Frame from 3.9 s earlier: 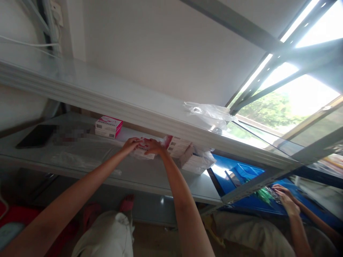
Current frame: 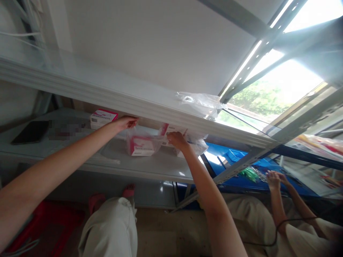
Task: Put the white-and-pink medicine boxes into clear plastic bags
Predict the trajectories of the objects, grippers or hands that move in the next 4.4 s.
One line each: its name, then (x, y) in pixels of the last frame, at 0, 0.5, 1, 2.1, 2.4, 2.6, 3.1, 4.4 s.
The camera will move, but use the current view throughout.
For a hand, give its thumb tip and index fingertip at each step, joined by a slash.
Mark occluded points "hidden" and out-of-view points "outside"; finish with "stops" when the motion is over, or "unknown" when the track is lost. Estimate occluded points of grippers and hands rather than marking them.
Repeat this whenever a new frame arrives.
white-and-pink medicine box: (142, 146) (141, 153) (141, 156) stops
clear plastic bag: (144, 141) (142, 146) (141, 151) (141, 153) stops
right hand: (170, 141)/(168, 140) (159, 130)/(155, 134) (147, 133)/(148, 138) unknown

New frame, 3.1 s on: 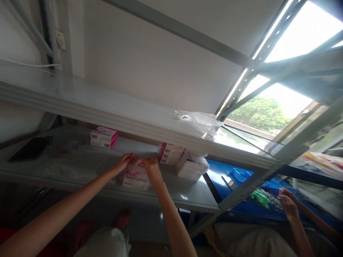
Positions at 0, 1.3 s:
left hand: (135, 156)/(138, 160) (119, 171)/(122, 172)
right hand: (142, 164)/(139, 166) (151, 174)/(152, 177)

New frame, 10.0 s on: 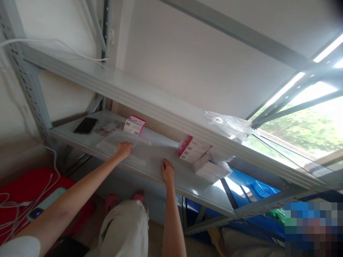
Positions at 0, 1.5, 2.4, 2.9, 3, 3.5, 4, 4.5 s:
clear plastic bag: (128, 146) (129, 145) (164, 165) (160, 176) (159, 175) (163, 171) (157, 164) (153, 162)
left hand: (132, 149)/(131, 147) (128, 136)/(128, 138) (163, 158)/(162, 159) (161, 165)/(162, 167) (161, 165)/(161, 167) (162, 165)/(160, 166) (155, 152)/(153, 152) (153, 141)/(152, 141)
right hand: (164, 165)/(163, 160) (165, 166)/(162, 161) (172, 163)/(166, 161) (168, 173)/(167, 167) (168, 173)/(166, 169) (167, 175)/(165, 168) (167, 181)/(165, 178) (160, 188)/(159, 188)

